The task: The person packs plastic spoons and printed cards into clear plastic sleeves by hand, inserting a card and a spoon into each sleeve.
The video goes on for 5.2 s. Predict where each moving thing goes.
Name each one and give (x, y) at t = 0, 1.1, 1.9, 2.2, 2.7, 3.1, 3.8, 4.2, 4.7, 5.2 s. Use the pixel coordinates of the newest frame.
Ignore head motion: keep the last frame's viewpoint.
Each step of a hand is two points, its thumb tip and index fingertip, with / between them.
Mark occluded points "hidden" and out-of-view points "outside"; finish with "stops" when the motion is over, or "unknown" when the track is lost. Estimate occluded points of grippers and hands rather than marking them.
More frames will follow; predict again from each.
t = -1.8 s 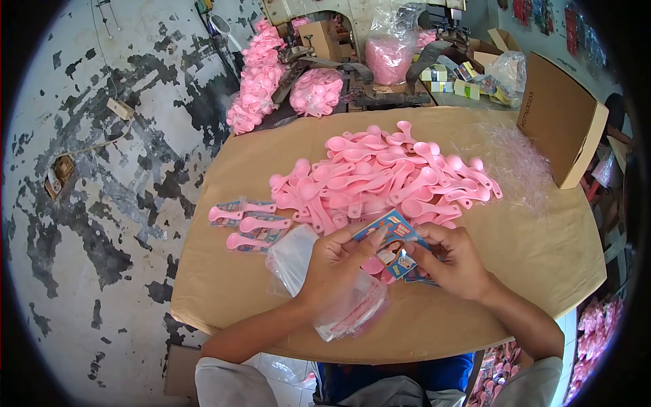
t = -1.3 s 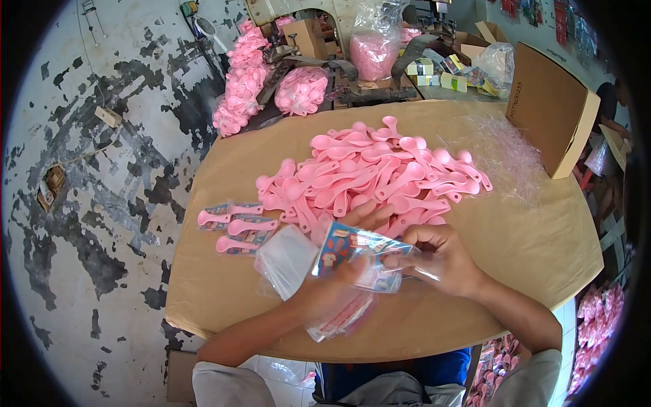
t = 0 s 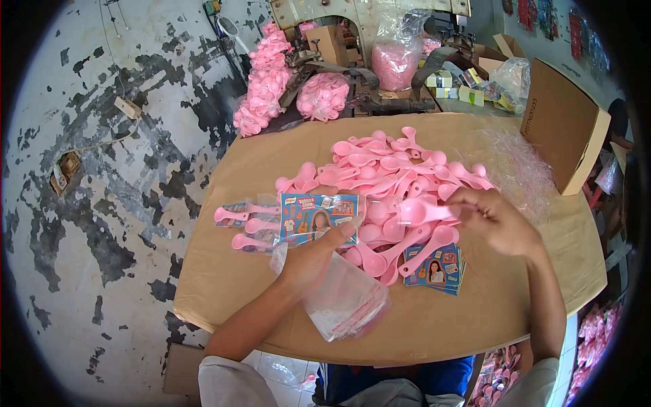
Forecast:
blue printed card with yellow back: (319, 220) (405, 307) (404, 318) (402, 317) (409, 289) (408, 284) (404, 285) (406, 287) (405, 281) (411, 284)
clear plastic sleeve: (341, 218) (410, 296) (405, 308) (403, 308) (409, 277) (409, 277) (403, 284) (405, 288) (404, 282) (411, 281)
pink plastic spoon: (429, 212) (393, 284) (384, 326) (381, 327) hidden hidden (388, 306) (392, 310) (390, 304) (396, 268)
left hand: (351, 226)/(336, 186) (428, 299)/(435, 267) (404, 270)/(416, 249) (396, 272)/(408, 249) (392, 250)/(407, 235) (386, 245)/(404, 238) (387, 244)/(404, 236) (384, 241)/(404, 240) (380, 238)/(399, 238) (380, 233)/(399, 228)
right hand: (456, 211)/(449, 213) (451, 246)/(441, 204) (425, 260)/(430, 249) (423, 260)/(427, 249) (523, 198)/(519, 193) (428, 274)/(414, 253) (416, 269)/(404, 252) (420, 264)/(406, 248) (426, 253)/(414, 242) (428, 254)/(421, 248)

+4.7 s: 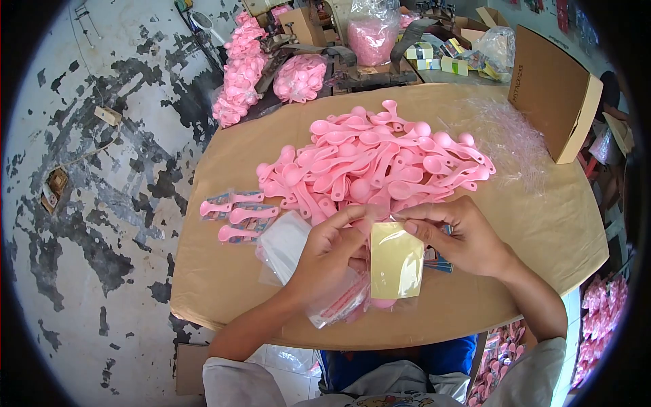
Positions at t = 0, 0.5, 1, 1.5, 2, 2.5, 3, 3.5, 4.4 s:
blue printed card with yellow back: (397, 259) (403, 263) (401, 261) (390, 277) (365, 237) (219, 204) stops
clear plastic sleeve: (396, 260) (402, 260) (400, 260) (390, 277) (365, 237) (220, 209) stops
pink plastic spoon: (382, 285) (384, 246) (395, 247) (330, 238) (269, 227) (221, 216) stops
blue printed card with yellow back: (435, 248) (435, 248) (435, 248) (435, 248) (435, 248) (435, 248) (429, 247) (424, 246) (396, 204)
clear plastic sleeve: hidden hidden hidden hidden hidden (311, 273) (358, 206) (363, 166) (344, 158)
left hand: (359, 216)/(382, 215) (359, 212)/(380, 204) (373, 232)/(384, 217) (360, 241)/(370, 243) (322, 223)/(310, 201) (287, 262)/(288, 248) (357, 227)/(373, 211) (367, 184)/(381, 174) (361, 191)/(370, 178)
right hand: (410, 230)/(396, 219) (413, 231)/(406, 224) (424, 224)/(407, 214) (433, 246)/(416, 247) (437, 224)/(413, 234) (355, 264)/(361, 254) (395, 234)/(386, 219) (448, 244)/(452, 224) (425, 209)/(419, 200)

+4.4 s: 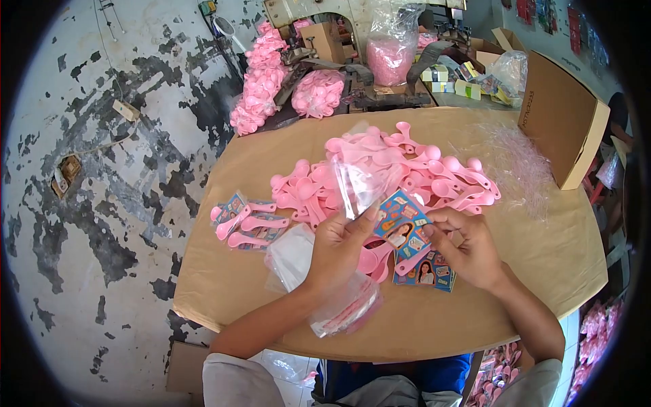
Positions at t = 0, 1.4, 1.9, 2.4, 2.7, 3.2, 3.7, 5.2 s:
blue printed card with yellow back: (403, 224) (345, 234) (324, 211) (320, 206) (335, 224) (478, 197) (423, 271) (414, 294)
clear plastic sleeve: (358, 178) (369, 234) (357, 216) (356, 206) (360, 223) (504, 196) (433, 259) (416, 272)
pink plastic spoon: hidden hidden hidden (455, 206) (417, 225) (549, 206) (436, 252) (427, 271)
left hand: (371, 210)/(381, 198) (392, 254)/(381, 209) (365, 223)/(351, 187) (346, 208)/(342, 171) (370, 238)/(370, 190) (353, 197)/(362, 179) (435, 303)/(440, 244) (404, 250)/(420, 244)
right hand: (429, 231)/(424, 221) (453, 215)/(416, 227) (431, 254)/(429, 240) (470, 204)/(459, 201) (457, 227)/(426, 217) (572, 191)/(564, 183) (441, 252)/(442, 237) (531, 169)/(529, 156)

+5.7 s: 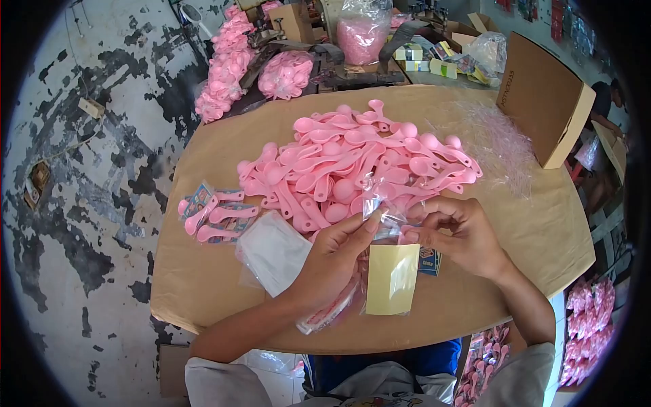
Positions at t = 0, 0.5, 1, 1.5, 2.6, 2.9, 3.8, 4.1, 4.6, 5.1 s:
blue printed card with yellow back: (392, 279) (395, 275) (391, 280) (387, 278) (209, 236) (230, 228) (216, 260) (210, 255) stops
clear plastic sleeve: (390, 254) (394, 251) (392, 274) (388, 271) (212, 234) (236, 224) (219, 259) (214, 255) (206, 258) (206, 258)
pink plastic spoon: (405, 244) (408, 244) (406, 250) (401, 244) (203, 222) (203, 222) (203, 222) (226, 254) (205, 253) (205, 253)
clear plastic sleeve: hidden hidden hidden hidden (333, 229) (351, 214) (350, 212) (361, 213) (363, 212) (348, 170)
left hand: (370, 221)/(390, 212) (382, 235)/(394, 230) (370, 247)/(383, 245) (379, 258)/(360, 246) (306, 298)/(305, 288) (236, 257)/(248, 222) (221, 249)/(234, 231) (206, 270)/(207, 242) (265, 331)/(288, 303) (378, 185)/(396, 180)
right hand: (413, 235)/(409, 222) (418, 235)/(407, 226) (429, 256)/(409, 255) (434, 250)/(413, 254) (377, 229)/(372, 221) (411, 218)/(405, 207) (416, 213)/(408, 205) (421, 211)/(414, 202) (422, 211)/(415, 204) (413, 231)/(406, 212)

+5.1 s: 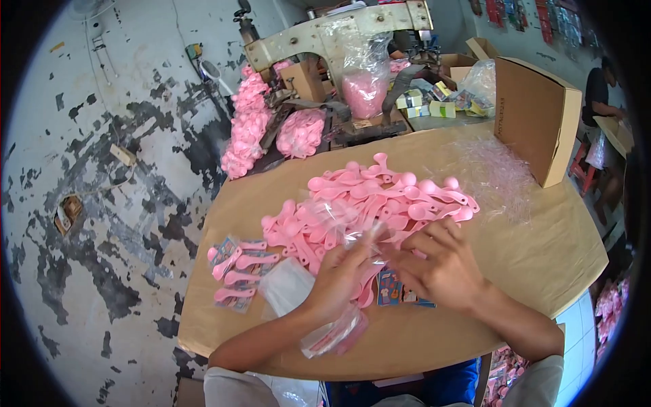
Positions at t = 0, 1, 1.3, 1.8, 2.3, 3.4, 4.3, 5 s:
blue printed card with yellow back: (403, 288) (402, 277) (395, 240) (372, 252) (353, 264) (278, 229) (330, 253) (383, 314)
clear plastic sleeve: (344, 224) (351, 243) (338, 233) (355, 245) (367, 270) (302, 227) (350, 253) (381, 285)
pink plastic spoon: hidden hidden hidden hidden hidden (402, 226) (381, 254) (384, 283)
left hand: (366, 234)/(386, 228) (349, 236)/(361, 236) (337, 229)/(350, 223) (367, 252)/(378, 248) (367, 261)/(382, 240) (303, 226)/(297, 197) (351, 254)/(355, 228) (393, 311)/(404, 278)
right hand: (401, 269)/(392, 253) (416, 271)/(418, 259) (406, 246)/(402, 245) (393, 269)/(383, 263) (381, 277)/(371, 266) (414, 227)/(407, 224) (402, 259)/(401, 245) (387, 250)/(384, 216)

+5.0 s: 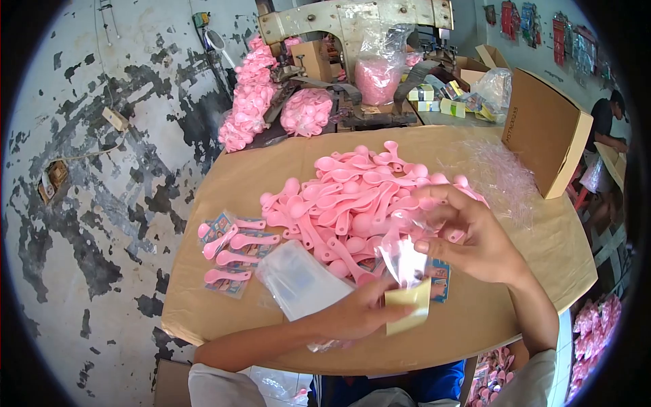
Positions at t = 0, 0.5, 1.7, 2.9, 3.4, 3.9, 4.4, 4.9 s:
blue printed card with yellow back: (408, 307) (401, 329) (401, 309) (403, 303) (396, 297) (304, 280) (224, 256) (224, 256)
clear plastic sleeve: (406, 277) (403, 308) (400, 284) (405, 293) (397, 286) (304, 275) (223, 256) (223, 256)
pink plastic spoon: (409, 275) (407, 301) (403, 282) (410, 280) (403, 265) (306, 265) (221, 256) (221, 256)
clear plastic sleeve: hidden hidden hidden hidden hidden (308, 296) (327, 255) (340, 275)
left hand: (415, 304)/(422, 270) (395, 270)/(398, 245) (391, 255)/(404, 251) (386, 269)/(399, 274) (387, 282)/(371, 261) (268, 256)/(267, 239) (342, 304)/(333, 294) (343, 310)/(350, 302)
right hand: (421, 239)/(418, 203) (417, 259)/(417, 241) (418, 272)/(413, 262) (440, 270)/(428, 272) (440, 265)/(428, 266) (366, 277)/(370, 267) (376, 266)/(370, 266) (379, 280)/(377, 276)

